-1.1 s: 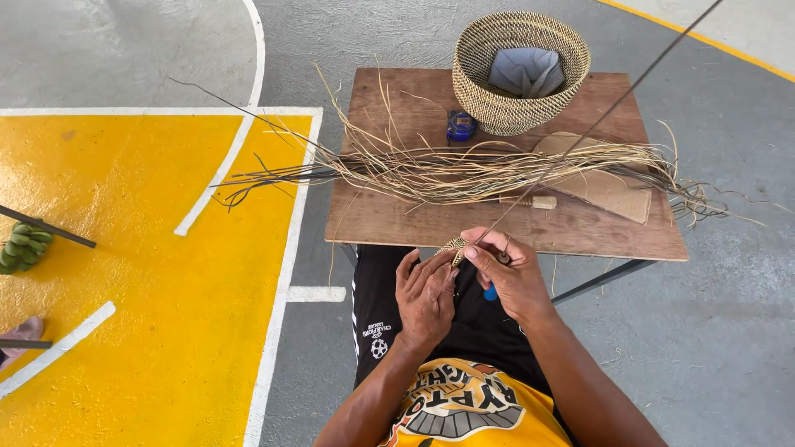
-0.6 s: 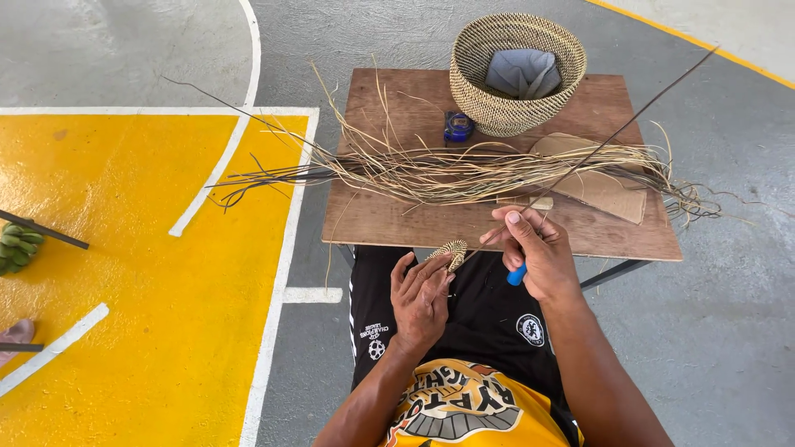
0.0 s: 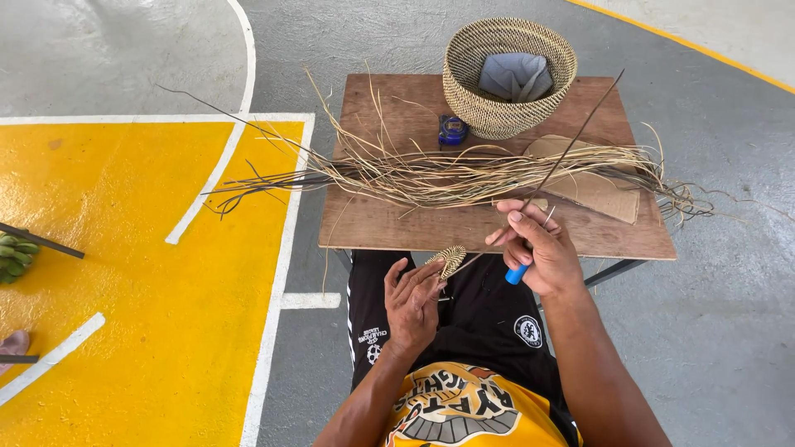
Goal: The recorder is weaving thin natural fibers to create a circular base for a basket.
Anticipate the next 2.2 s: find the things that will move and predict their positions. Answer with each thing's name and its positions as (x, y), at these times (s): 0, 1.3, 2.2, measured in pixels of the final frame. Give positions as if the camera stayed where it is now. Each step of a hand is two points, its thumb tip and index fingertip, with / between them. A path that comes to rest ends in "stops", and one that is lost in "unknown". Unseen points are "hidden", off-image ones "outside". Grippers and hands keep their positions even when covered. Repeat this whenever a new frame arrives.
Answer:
small round woven basket base: (447, 262) (432, 274) (430, 273)
long dark fiber strand: (550, 171) (529, 195) (515, 190)
left hand: (441, 282)/(439, 275) (437, 272)/(435, 256) (443, 270)/(436, 257)
right hand: (516, 214)/(504, 205) (476, 254)/(478, 251) (446, 235)/(467, 250)

